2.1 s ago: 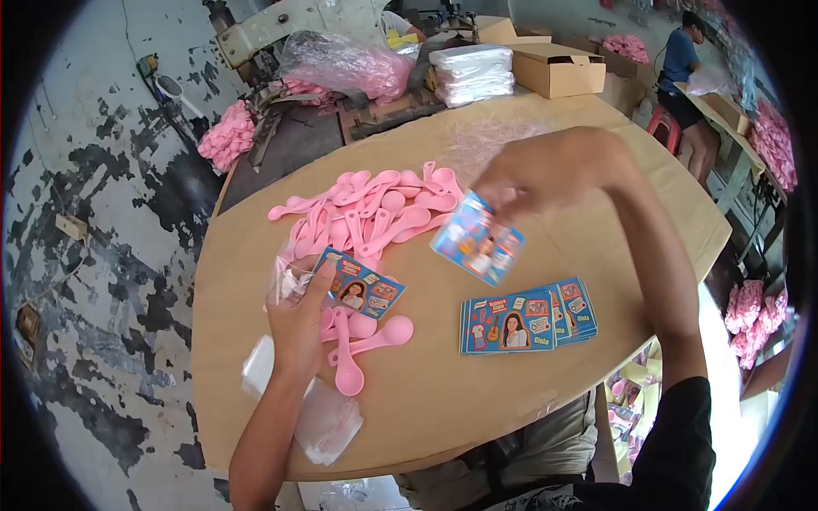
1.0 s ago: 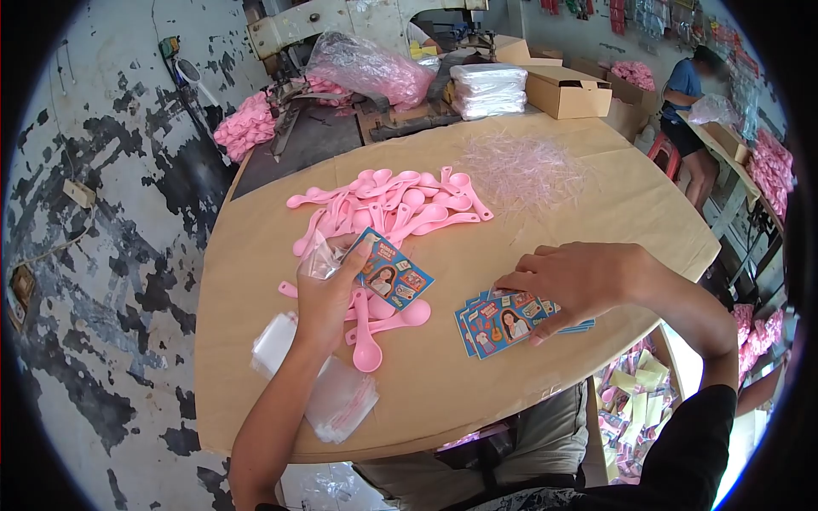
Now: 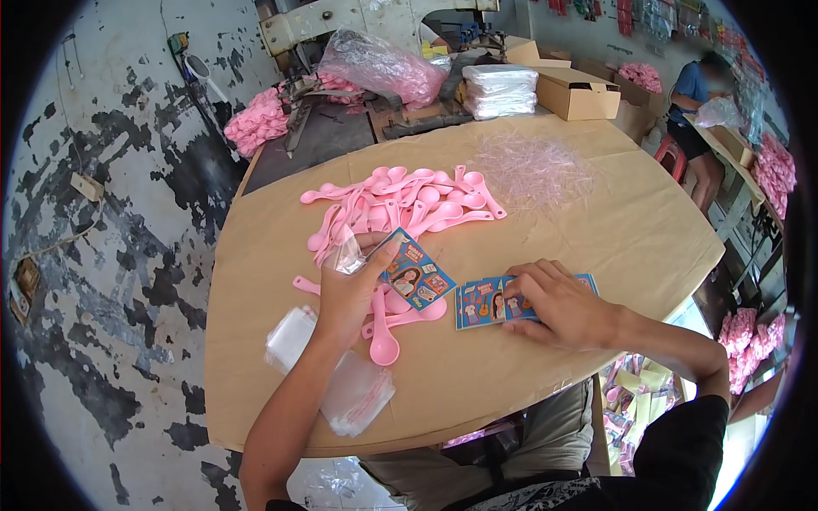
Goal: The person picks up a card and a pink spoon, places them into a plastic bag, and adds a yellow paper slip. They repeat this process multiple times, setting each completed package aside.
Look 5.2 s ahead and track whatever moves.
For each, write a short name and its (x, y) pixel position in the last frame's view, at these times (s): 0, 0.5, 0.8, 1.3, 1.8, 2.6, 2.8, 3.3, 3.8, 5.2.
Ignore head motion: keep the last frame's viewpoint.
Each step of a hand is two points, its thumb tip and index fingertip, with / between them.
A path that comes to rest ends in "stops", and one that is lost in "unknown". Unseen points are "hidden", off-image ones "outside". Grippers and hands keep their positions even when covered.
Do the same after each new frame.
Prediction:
blue picture card with yellow back: (412, 270) (412, 271) (410, 271) (411, 274) (409, 274) (411, 274) (411, 273) (410, 273) (410, 274) (397, 286)
clear plastic bag: (348, 253) (343, 253) (346, 251) (347, 252) (342, 249) (344, 252) (344, 252) (343, 250) (349, 250) (399, 272)
stack of blue picture cards: (518, 300) (549, 281) (559, 299) (566, 299) (568, 299) (585, 300) (578, 301) (575, 301) (570, 300) (591, 292)
left hand: (392, 242)/(390, 239) (392, 244)/(390, 238) (392, 242)/(389, 238) (393, 243)/(391, 239) (392, 243)/(386, 237) (391, 242)/(385, 234) (391, 244)/(385, 235) (390, 241)/(383, 234) (392, 244)/(389, 239) (559, 335)/(558, 262)
right hand: (512, 330)/(515, 295) (560, 315)/(560, 278) (562, 335)/(562, 296) (599, 342)/(601, 251) (601, 338)/(603, 252) (621, 333)/(620, 251) (617, 333)/(612, 278) (621, 331)/(615, 272) (612, 333)/(604, 269) (604, 334)/(596, 274)

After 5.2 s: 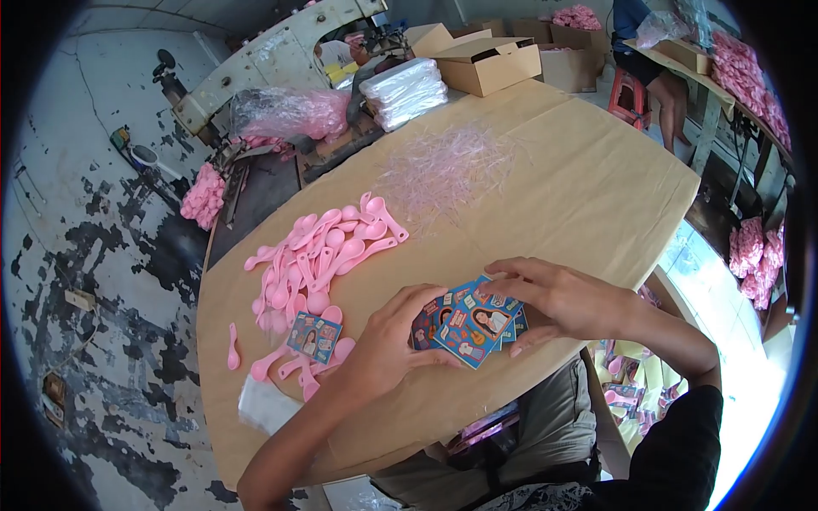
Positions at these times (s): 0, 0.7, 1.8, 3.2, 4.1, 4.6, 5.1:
blue picture card with yellow back: (314, 337) (314, 337) (314, 337) (314, 337) (295, 284) (310, 330) (292, 274)
clear plastic bag: (291, 335) (291, 335) (291, 335) hidden (255, 294) (228, 322) (211, 322)
left hand: (458, 364)/(442, 285) (473, 350)/(428, 279) (466, 362)/(446, 296) (259, 318)/(255, 292) (303, 356)/(318, 357) (241, 309)/(256, 299) (220, 309)/(234, 298)
right hand: (518, 353)/(491, 289) (477, 363)/(456, 284) (505, 366)/(480, 297) (380, 363)/(356, 314) (293, 272)/(287, 263) (313, 328)/(313, 313) (297, 274)/(298, 270)

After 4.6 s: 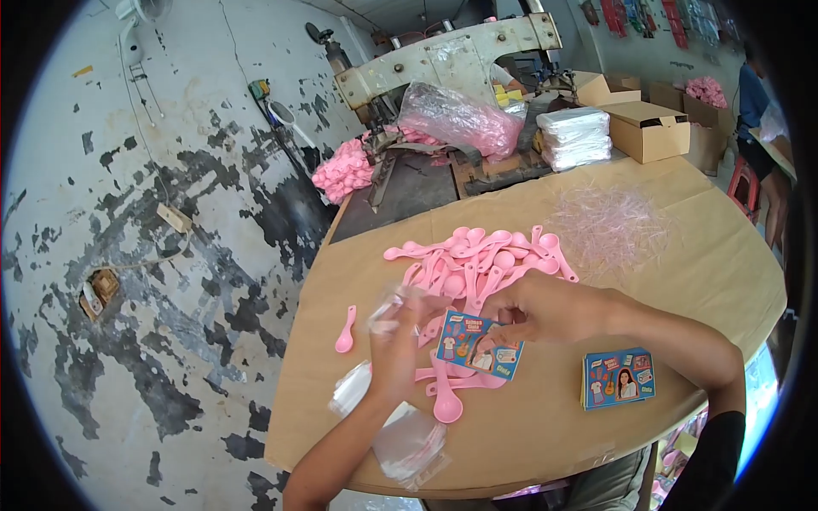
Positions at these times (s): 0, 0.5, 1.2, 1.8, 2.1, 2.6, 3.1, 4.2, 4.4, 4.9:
blue picture card with yellow back: (481, 345) (481, 283) (454, 306) (442, 314) (439, 309) (435, 324) (291, 285) (363, 298) (369, 306) (379, 309)
clear plastic bag: (399, 310) (379, 304) (391, 303) (437, 316) (426, 313) (421, 331) (299, 283) (389, 300) (403, 302) (411, 301)
pink plastic spoon: hidden hidden hidden hidden hidden hidden hidden (493, 241) (513, 276) (448, 292)
left hand: (414, 301)/(428, 295) (390, 293)/(403, 286) (421, 299)/(421, 285) (424, 310)/(446, 295) (414, 312)/(430, 286) (444, 337)/(448, 296) (292, 276)/(294, 253) (378, 286)/(377, 264) (381, 294)/(379, 271) (378, 306)/(383, 272)
right hand: (495, 344)/(492, 329) (496, 286)/(490, 281) (482, 311)/(473, 308) (470, 317)/(467, 321) (479, 321)/(466, 305) (474, 334)/(458, 313) (387, 260)/(409, 278) (503, 245)/(506, 241) (526, 266)/(531, 268) (466, 262)/(475, 292)

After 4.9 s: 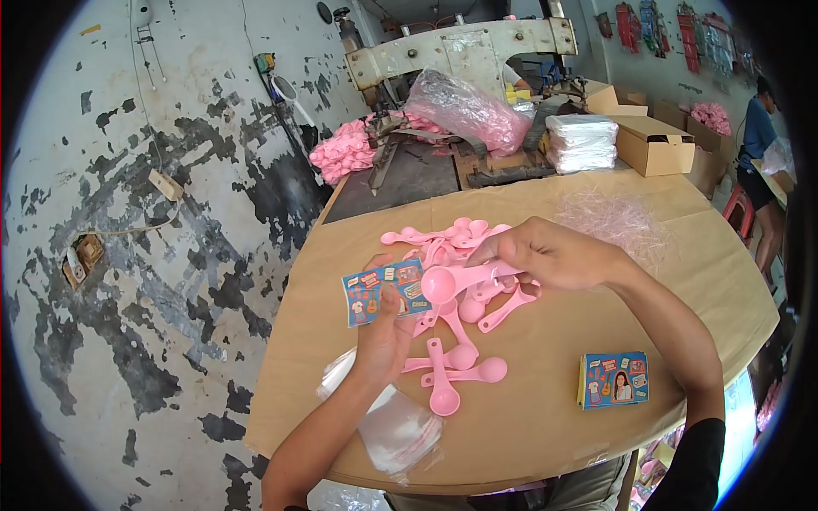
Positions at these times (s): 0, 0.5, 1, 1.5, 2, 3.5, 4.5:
blue picture card with yellow back: (386, 291) (480, 222) (505, 351) (501, 371) (500, 384) (490, 370) (490, 385)
clear plastic bag: (427, 285) (514, 198) (491, 329) (500, 342) (499, 358) (488, 336) (492, 358)
pink plastic spoon: (463, 278) (514, 205) (514, 274) (511, 320) (514, 339) (501, 324) (508, 340)
left hand: (387, 288)/(391, 254) (399, 284)/(418, 254) (507, 364)/(495, 323) (467, 327)/(476, 303) (472, 332)/(467, 292) (462, 320)/(460, 284) (471, 331)/(471, 294)
right hand: (487, 248)/(488, 282) (558, 175)/(556, 180) (485, 289)/(498, 288) (500, 283)/(490, 265) (488, 296)/(491, 285) (554, 305)/(534, 287) (618, 203)/(630, 198)

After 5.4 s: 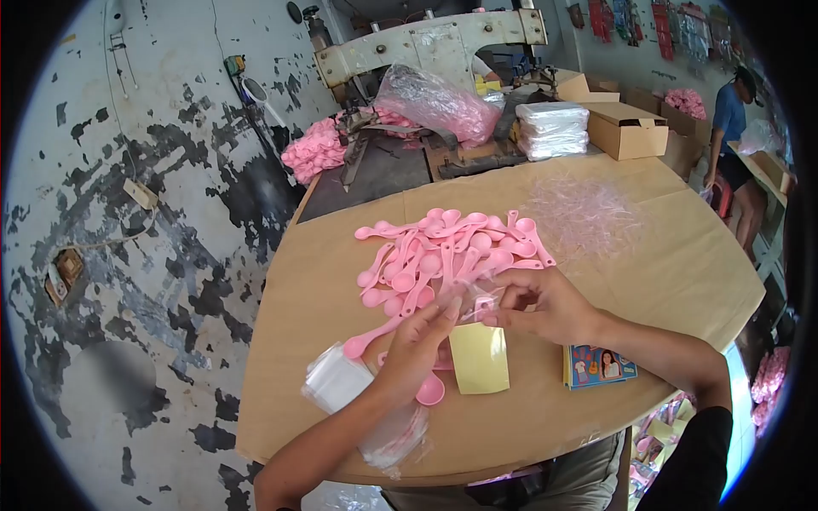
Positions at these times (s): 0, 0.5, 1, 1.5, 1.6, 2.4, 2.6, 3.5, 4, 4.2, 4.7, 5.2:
blue picture card with yellow back: (479, 358) (488, 357) (485, 353) (486, 362) (485, 364) (491, 370) (520, 328) hidden hidden hidden hidden hidden
clear plastic bag: (477, 332) (486, 342) (485, 342) (485, 350) (485, 352) (492, 354) (523, 312) hidden hidden hidden hidden hidden
pink plastic spoon: (483, 314) (489, 321) (493, 322) (493, 324) (494, 327) (498, 328) (530, 277) hidden hidden hidden hidden hidden
clear plastic bag: hidden hidden hidden hidden hidden hidden hidden (371, 419) (397, 384) (465, 320) (430, 297) (431, 299)
blue picture card: hidden hidden hidden hidden hidden hidden hidden hidden hidden hidden (607, 350) (593, 333)
left hand: (449, 307)/(456, 289) (461, 310)/(475, 296) (451, 329)/(470, 319) (449, 331)/(469, 326) (447, 334)/(466, 331) (482, 362)/(470, 334) (452, 331)/(443, 288) (355, 281)/(357, 274) (336, 268)/(331, 259) (379, 294)/(404, 283) (451, 304)/(459, 288) (441, 300)/(455, 292)
right hand: (493, 314)/(480, 294) (505, 318)/(489, 303) (530, 317)/(511, 319) (527, 325)/(508, 326) (531, 331)/(510, 336) (513, 341)/(492, 305) (545, 297)/(525, 256) (390, 416)/(399, 394) (425, 374)/(429, 364) (510, 313)/(515, 299) (595, 345)/(598, 327) (585, 335)/(587, 324)

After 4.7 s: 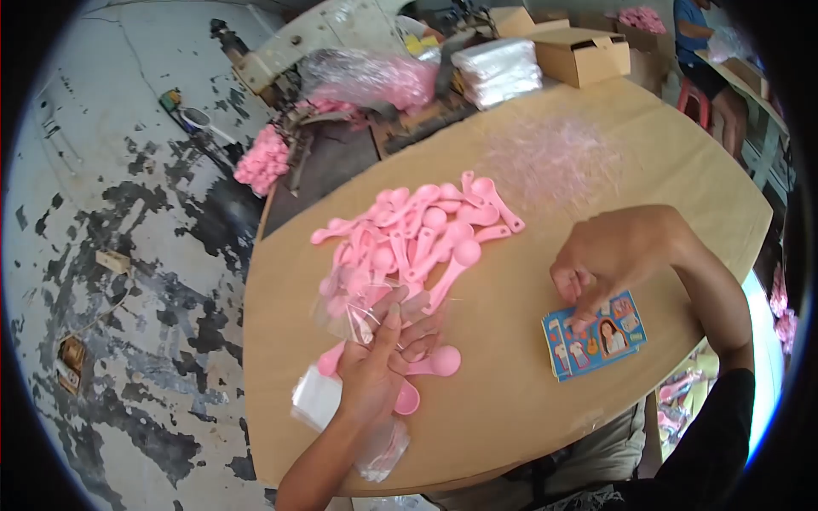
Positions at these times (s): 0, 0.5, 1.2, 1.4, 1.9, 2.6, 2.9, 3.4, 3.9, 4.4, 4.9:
clear plastic bag: (371, 309) (372, 311) (372, 322) (381, 327) (405, 332) (408, 331) (409, 344) (435, 380) (350, 328) (370, 313) (360, 312)
blue picture card: (598, 331) (577, 312) (465, 327) (477, 340) (453, 335) (430, 333) (427, 340) (413, 385) (314, 348) (330, 325) (319, 324)
pink plastic spoon: hidden hidden hidden hidden hidden hidden hidden hidden hidden (494, 191) (530, 156)
pink plastic spoon: hidden hidden hidden hidden hidden hidden hidden hidden hidden (474, 217) (552, 254)
left hand: (393, 314)/(405, 289) (380, 312)/(400, 295) (390, 321)/(417, 311) (416, 333)/(432, 317) (429, 342)/(442, 323) (391, 341)/(419, 312) (386, 343)/(413, 317) (470, 392)/(446, 310) (367, 333)/(332, 299) (372, 313)/(357, 290) (349, 310)/(333, 283)
right hand: (581, 329)/(583, 301) (565, 320)/(570, 299) (481, 336)/(462, 320) (489, 350)/(462, 331) (493, 344)/(479, 334) (471, 336)/(459, 330) (474, 329)/(458, 323) (466, 365)/(470, 363) (478, 236)/(479, 261) (497, 198)/(511, 188) (546, 148)/(545, 153)

